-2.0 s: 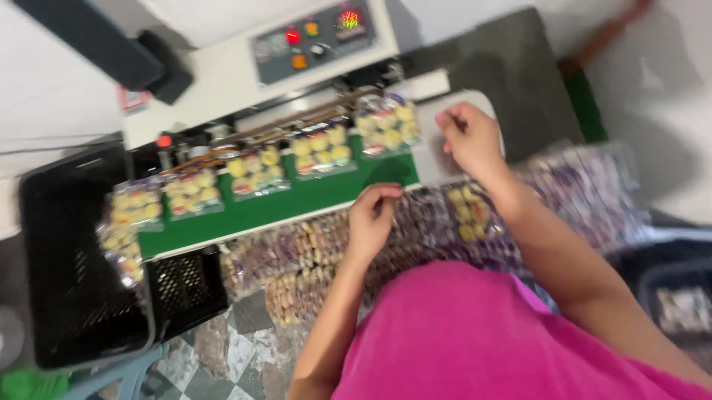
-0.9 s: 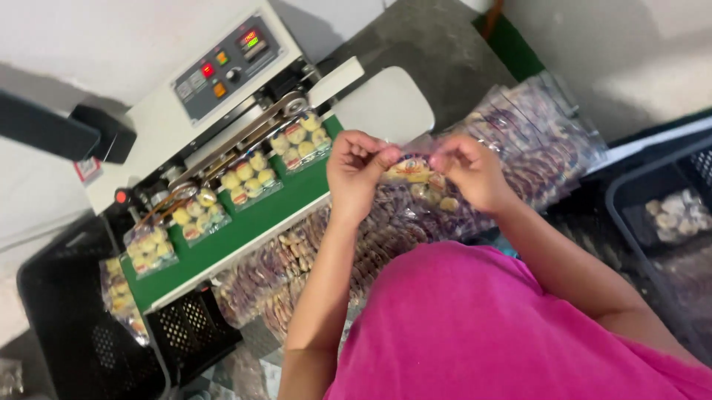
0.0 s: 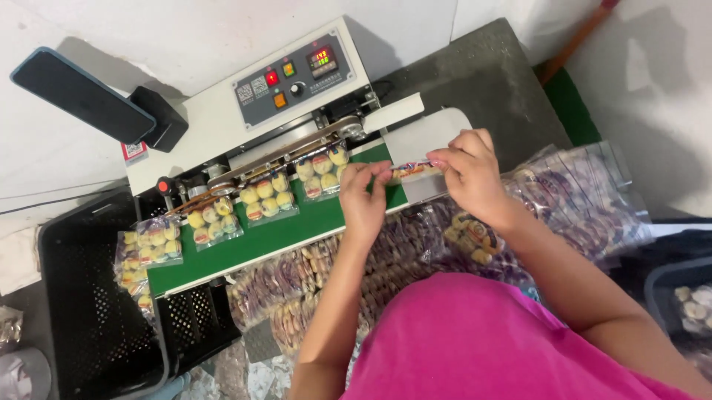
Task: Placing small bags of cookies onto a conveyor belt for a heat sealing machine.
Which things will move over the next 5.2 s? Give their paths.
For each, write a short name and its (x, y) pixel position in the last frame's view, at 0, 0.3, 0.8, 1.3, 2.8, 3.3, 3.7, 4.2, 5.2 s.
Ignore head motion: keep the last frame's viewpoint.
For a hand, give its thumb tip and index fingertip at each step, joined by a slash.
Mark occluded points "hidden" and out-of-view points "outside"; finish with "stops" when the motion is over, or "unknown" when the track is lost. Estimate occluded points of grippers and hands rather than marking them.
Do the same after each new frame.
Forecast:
clear bag of yellow cookies: (412, 170) (407, 154) (366, 157) (242, 218) stops
clear bag of yellow cookies: (472, 237) (472, 237) (472, 237) (474, 241) (413, 281) (409, 214) (424, 155) (380, 154) (327, 185)
left hand: (391, 172)/(385, 165) (374, 144)/(365, 150) (357, 210)/(360, 211) (435, 229)/(443, 230) (381, 256)/(378, 268) (392, 211)/(387, 202) (389, 138)/(379, 146) (356, 181)/(355, 183) (375, 216)/(369, 205)
right hand: (433, 160)/(433, 155) (427, 116)/(432, 120) (406, 118)/(418, 114) (498, 241)/(522, 231) (426, 209)/(438, 207) (435, 190)/(432, 177) (440, 110)/(444, 113) (409, 105)/(419, 107) (522, 242)/(526, 240)

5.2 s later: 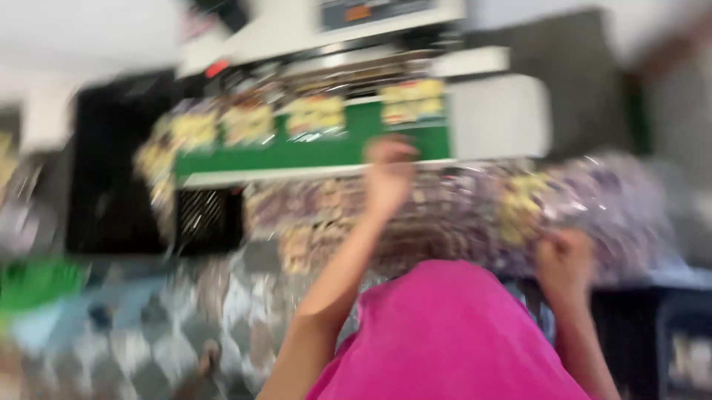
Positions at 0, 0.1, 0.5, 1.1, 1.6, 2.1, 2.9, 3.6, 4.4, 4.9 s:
clear bag of yellow cookies: (520, 206) (520, 206) (485, 213) (464, 192) (456, 168) (454, 120) (438, 86) (379, 100) stops
clear bag of yellow cookies: hidden hidden hidden hidden hidden hidden hidden (555, 201) (520, 205) (498, 165)
left hand: (410, 167)/(409, 153) (448, 196)/(452, 177) (466, 209)/(468, 191) (442, 163)/(444, 164) (429, 140)/(415, 148) (427, 123)/(428, 112) (394, 122)/(389, 117) (383, 127)/(379, 125) (488, 173)/(473, 180) (456, 165)/(462, 146)
right hand: (544, 239)/(549, 239) (548, 239)/(555, 241) (503, 196)/(528, 181) (482, 168)/(487, 162) (481, 141)/(491, 141) (479, 123)/(481, 108) (465, 62)/(473, 65) (558, 221)/(588, 222) (534, 183)/(543, 183) (508, 171)/(516, 151)

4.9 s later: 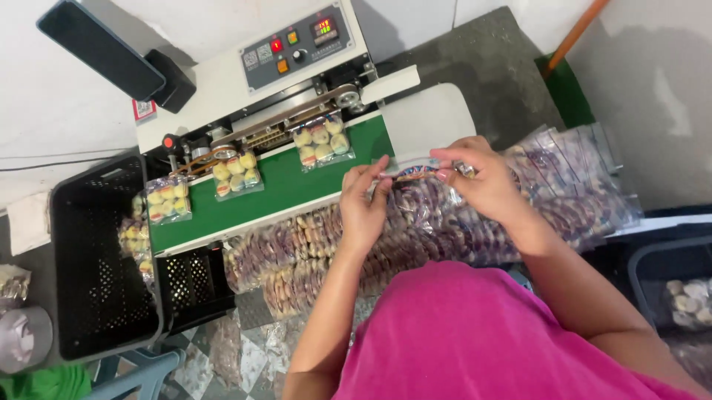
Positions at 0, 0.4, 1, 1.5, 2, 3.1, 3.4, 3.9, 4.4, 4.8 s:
clear bag of yellow cookies: (414, 171) (408, 128) (362, 106) (263, 154) stops
clear bag of yellow cookies: hidden hidden hidden (498, 184) (475, 200) (398, 153) (383, 133) (382, 110) (367, 99) (353, 122)
left hand: (389, 178)/(388, 161) (379, 123)/(372, 126) (343, 157)/(341, 157) (336, 164)/(333, 159) (452, 194)/(451, 166) (364, 142)/(353, 152) (350, 141)/(358, 130) (366, 127)/(364, 129) (344, 134)/(338, 136) (336, 152)/(331, 154)
right hand: (437, 172)/(436, 153) (431, 104)/(437, 106) (400, 84)/(410, 88) (523, 201)/(542, 192) (495, 185)/(502, 183) (419, 136)/(428, 136) (414, 124)/(414, 123) (412, 110)/(417, 108) (393, 74)/(397, 78) (461, 105)/(469, 104)

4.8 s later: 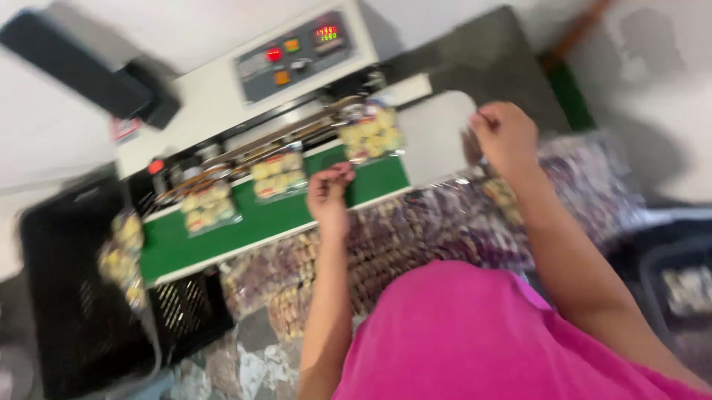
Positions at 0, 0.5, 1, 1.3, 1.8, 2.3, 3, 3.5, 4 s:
clear bag of yellow cookies: (503, 198) (528, 198) (496, 232) (467, 220) (430, 168) (380, 118) (306, 169) stops
clear bag of yellow cookies: hidden hidden hidden (530, 182) (530, 182) (530, 182) (530, 182) (525, 198) (460, 205)
left hand: (341, 173)/(336, 175) (336, 179)/(333, 179) (448, 194)/(450, 198) (415, 189)/(401, 193) (391, 170)/(389, 168) (358, 148)/(350, 145) (362, 232)/(366, 211) (458, 226)/(457, 209) (427, 174)/(411, 184)
right hand: (473, 119)/(480, 117) (540, 202)/(552, 201) (495, 190)/(503, 191) (473, 178)/(489, 181) (445, 152)/(446, 151) (401, 85)/(407, 89) (552, 191)/(575, 181) (541, 187)/(548, 188) (476, 172)/(486, 173)

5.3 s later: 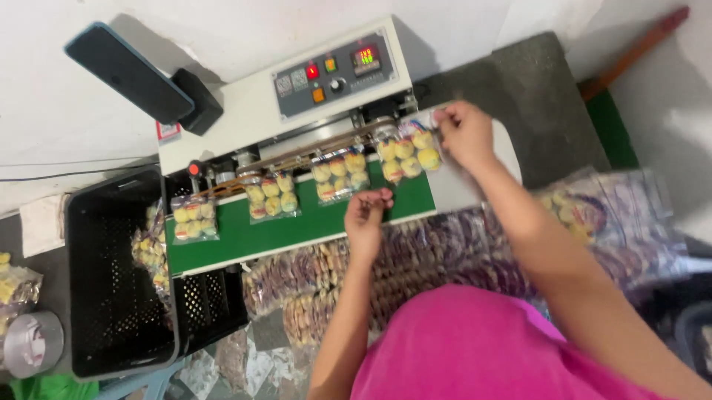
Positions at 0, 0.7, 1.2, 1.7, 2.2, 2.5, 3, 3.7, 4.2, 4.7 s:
clear bag of yellow cookies: (408, 152) (357, 180) stops
clear bag of yellow cookies: (573, 213) (561, 214) (486, 258) (455, 245) stops
clear bag of pale cookies: hidden hidden hidden (532, 247) (462, 225) (448, 204) (443, 166) (413, 161) stops
clear bag of yellow cookies: hidden hidden (592, 212) (592, 212) (592, 212) (592, 212) (592, 212) (592, 212) (591, 208) (522, 245)
left hand: (380, 196)/(380, 196) (377, 203)/(373, 204) (479, 228)/(473, 217) (436, 238)/(421, 225) (425, 197)/(409, 206) (414, 195)/(409, 190) (414, 153)/(405, 158) (378, 187)/(374, 191) (374, 192)/(371, 193) (479, 243)/(456, 212)
right hand: (439, 115)/(444, 116) (601, 229)/(612, 228) (536, 251)/(546, 252) (521, 216)/(531, 227) (474, 194)/(481, 195) (465, 179)/(461, 171) (462, 142)/(467, 143) (475, 123)/(481, 127) (613, 221)/(632, 225) (542, 234)/(553, 232)

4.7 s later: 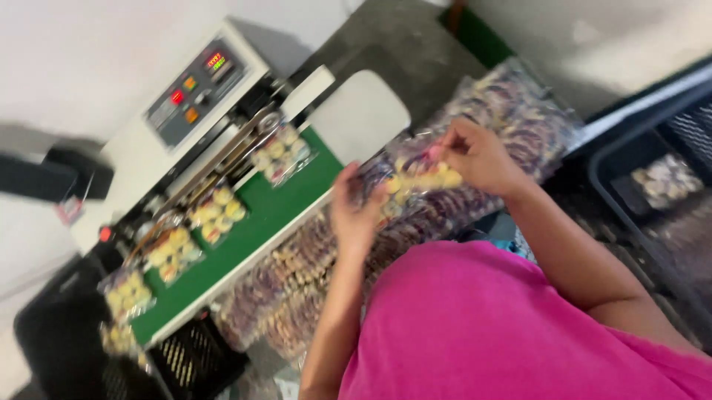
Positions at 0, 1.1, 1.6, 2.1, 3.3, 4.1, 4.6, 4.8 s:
clear bag of yellow cookies: (398, 202) (398, 202) (398, 202) (398, 202) (353, 194) (327, 142) (316, 114) (305, 130)
clear bag of yellow cookies: (425, 170) (316, 155) (316, 117) (291, 134) (215, 175) stops
left hand: (381, 185)/(354, 167) (300, 168)/(291, 157) (288, 125)/(284, 134) (285, 190)/(283, 191) (310, 187)/(302, 199) (293, 141)/(288, 149) (287, 142)/(274, 142) (290, 193)/(287, 188)
right hand: (434, 152)/(443, 147) (342, 148)/(336, 132) (330, 79)/(335, 80) (304, 92)/(314, 91) (356, 158)/(368, 149) (329, 112)/(333, 108) (315, 77)/(320, 81) (304, 89)/(308, 93)

